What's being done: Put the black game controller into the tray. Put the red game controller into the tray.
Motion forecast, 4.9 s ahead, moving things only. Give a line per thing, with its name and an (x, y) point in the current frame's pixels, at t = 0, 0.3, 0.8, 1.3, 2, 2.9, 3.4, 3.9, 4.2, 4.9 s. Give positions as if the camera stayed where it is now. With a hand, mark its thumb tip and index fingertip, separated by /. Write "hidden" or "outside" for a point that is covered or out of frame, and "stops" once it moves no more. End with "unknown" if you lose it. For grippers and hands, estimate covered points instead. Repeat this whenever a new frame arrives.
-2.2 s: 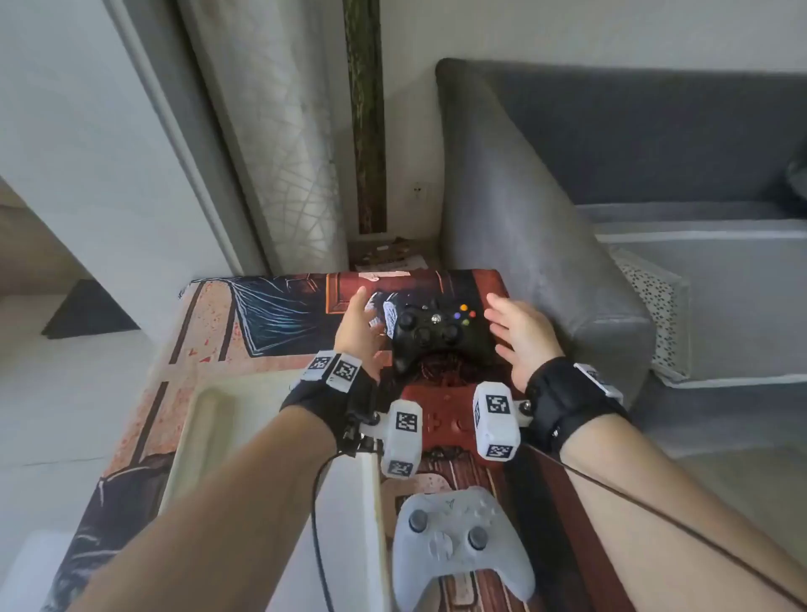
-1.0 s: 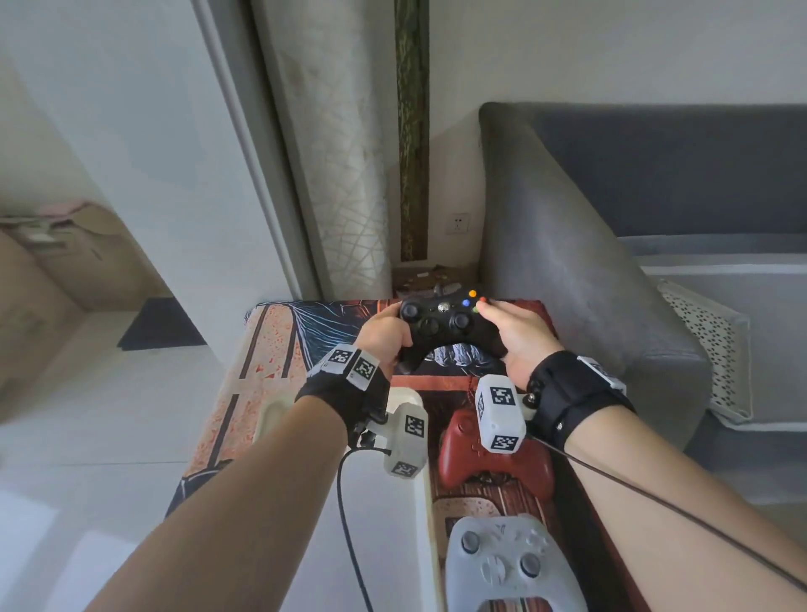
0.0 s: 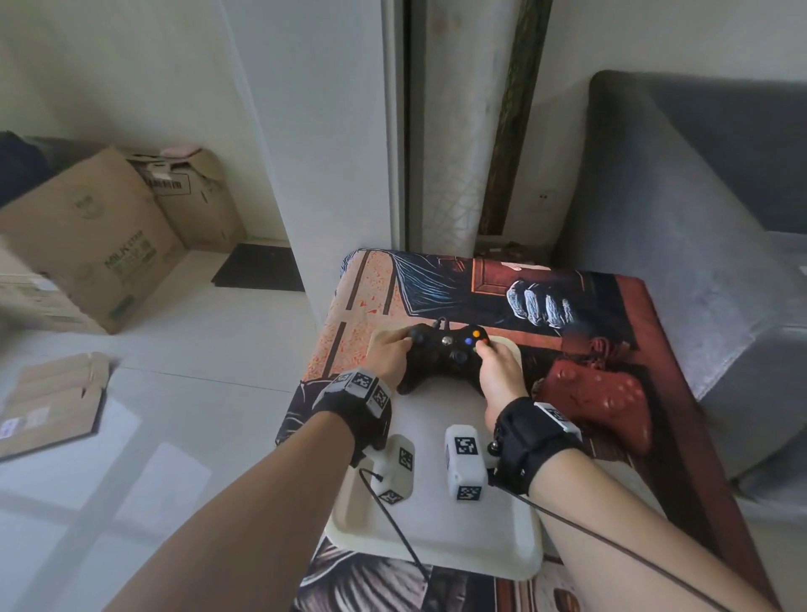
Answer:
red game controller: (595, 394) (595, 394) (595, 394) (595, 394) (619, 397) (618, 380) (620, 365) (458, 415) (444, 419) (445, 428)
left hand: (413, 341)/(425, 335) (409, 341)/(422, 341) (425, 309)/(420, 302) (541, 323)/(524, 309) (587, 393)/(565, 378) (602, 380)/(574, 373) (584, 344)/(568, 335) (446, 398)/(438, 373) (418, 403)/(416, 380) (419, 405)/(404, 380)
right hand: (481, 340)/(469, 340) (469, 351)/(463, 355) (503, 332)/(506, 327) (640, 340)/(635, 337) (634, 376)/(630, 368) (614, 332)/(604, 354) (631, 320)/(613, 337) (494, 362)/(481, 386) (480, 367)/(461, 396) (488, 386)/(474, 405)

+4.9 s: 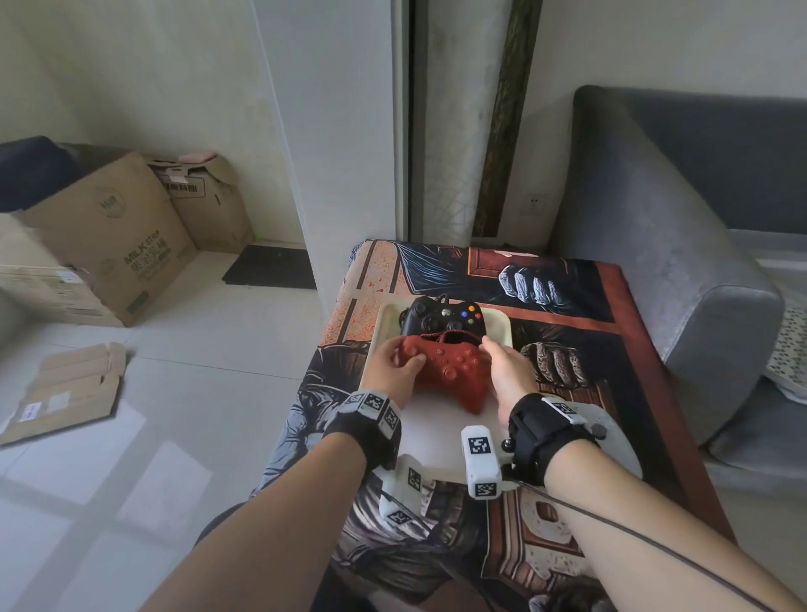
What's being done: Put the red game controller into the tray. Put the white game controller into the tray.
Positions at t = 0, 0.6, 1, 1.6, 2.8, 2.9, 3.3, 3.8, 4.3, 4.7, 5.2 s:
white game controller: (598, 430) (598, 430) (598, 430) (591, 436) (484, 396) (464, 396) (435, 416) (434, 411) (441, 409) stops
left hand: (423, 355)/(410, 338) (432, 336)/(415, 322) (514, 365)/(490, 342) (569, 417)/(558, 410) (451, 361)/(451, 355) (424, 363)/(422, 356) (393, 378)/(400, 380) (388, 371)/(396, 381) (390, 383)/(386, 377) (395, 379)/(403, 384) (396, 385)/(394, 379)
right hand: (481, 337)/(470, 353) (528, 333)/(515, 342) (614, 369)/(609, 379) (623, 428)/(609, 427) (515, 410)/(520, 377) (493, 416)/(501, 382) (465, 432)/(474, 399) (457, 429)/(470, 398) (459, 435)/(473, 395) (464, 433)/(477, 392) (466, 424)/(479, 390)

